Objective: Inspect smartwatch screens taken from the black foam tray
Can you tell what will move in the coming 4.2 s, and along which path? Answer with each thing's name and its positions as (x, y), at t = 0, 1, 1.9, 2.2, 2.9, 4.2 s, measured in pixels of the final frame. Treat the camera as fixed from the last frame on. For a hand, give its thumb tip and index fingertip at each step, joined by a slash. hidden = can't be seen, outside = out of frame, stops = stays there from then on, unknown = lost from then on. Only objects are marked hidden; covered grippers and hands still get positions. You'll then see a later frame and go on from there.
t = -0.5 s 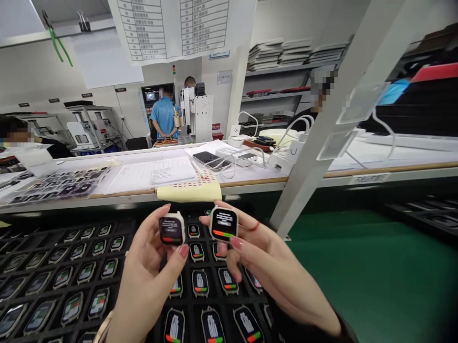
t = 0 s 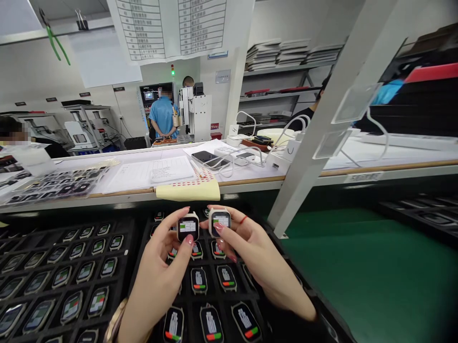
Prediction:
silver smartwatch body: (188, 228) (181, 221) (179, 223) (178, 222) (178, 221) (170, 223)
silver smartwatch body: (220, 223) (221, 218) (216, 216) (215, 217) (214, 220) (234, 231)
left hand: (190, 233)/(185, 209) (181, 225)/(179, 204) (188, 229)/(177, 205) (187, 228)/(176, 205) (186, 227)/(176, 204) (183, 235)/(167, 202)
right hand: (212, 219)/(207, 208) (227, 206)/(213, 204) (213, 222)/(207, 201) (214, 220)/(207, 201) (211, 227)/(204, 204) (230, 240)/(228, 223)

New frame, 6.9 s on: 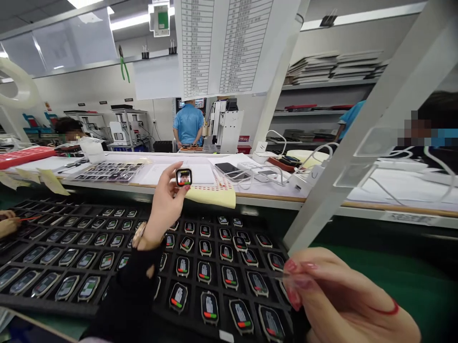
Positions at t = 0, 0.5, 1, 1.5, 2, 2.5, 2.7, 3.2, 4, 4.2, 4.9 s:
silver smartwatch body: (184, 177) (188, 165) (187, 165) (186, 166) (224, 219) (235, 236) (234, 237) (235, 237) (234, 238) stops
clear protective screen film: (295, 282) (336, 298) (336, 296) (336, 295) (302, 263) (242, 236) (238, 236) (237, 236) (236, 237) hidden hidden
left hand: (191, 187)/(183, 165) (191, 173)/(187, 156) (191, 172)/(186, 156) (191, 170)/(185, 157) (232, 234)/(224, 200) (243, 250)/(236, 217) (241, 251)/(234, 218) (242, 249)/(233, 219) (243, 253)/(237, 222) (230, 241)/(232, 222) (230, 246)/(234, 220)
right hand: (295, 266)/(299, 272) (336, 286)/(357, 296) unknown

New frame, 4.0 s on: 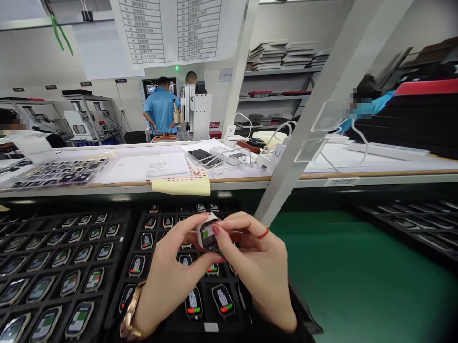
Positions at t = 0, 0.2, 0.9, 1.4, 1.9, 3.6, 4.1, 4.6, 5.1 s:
silver smartwatch body: (209, 233) (205, 233) (206, 232) (205, 232) (203, 228) (197, 227) (197, 227) (197, 227) hidden
silver smartwatch body: (201, 207) (201, 207) (201, 207) (201, 207) (201, 207) (201, 207) (202, 206) (201, 198) (181, 213)
silver smartwatch body: (214, 207) (214, 207) (214, 207) (214, 207) (214, 207) (214, 207) (215, 204) (224, 203) (211, 226)
left hand: (218, 251)/(210, 218) (205, 240)/(204, 219) (205, 243)/(206, 215) (202, 242)/(207, 215) (201, 240)/(202, 210) (201, 204)/(197, 204) (208, 201)/(204, 200) (204, 190)/(204, 195) (187, 218)/(182, 200)
right hand: (216, 226)/(217, 232) (218, 223)/(217, 221) (207, 231)/(195, 216) (212, 229)/(198, 219) (209, 224)/(193, 214) (209, 204)/(213, 203) (208, 201)/(211, 203) (224, 197)/(218, 203) (204, 232)/(197, 213)

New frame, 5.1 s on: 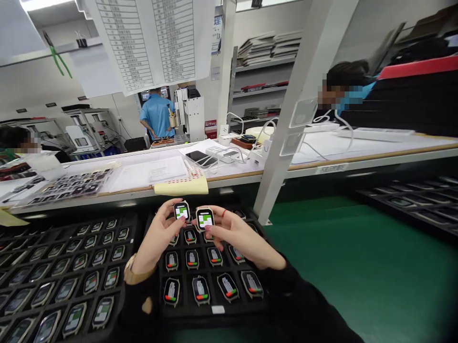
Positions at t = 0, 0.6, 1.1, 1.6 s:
silver smartwatch body: (182, 212) (164, 210) stops
silver smartwatch body: (205, 219) (168, 205) stops
left hand: (187, 215)/(182, 200) (170, 216)/(171, 203) (169, 214)/(172, 205) (173, 214)/(173, 205)
right hand: (201, 225)/(196, 210) (190, 210)/(186, 204) stops

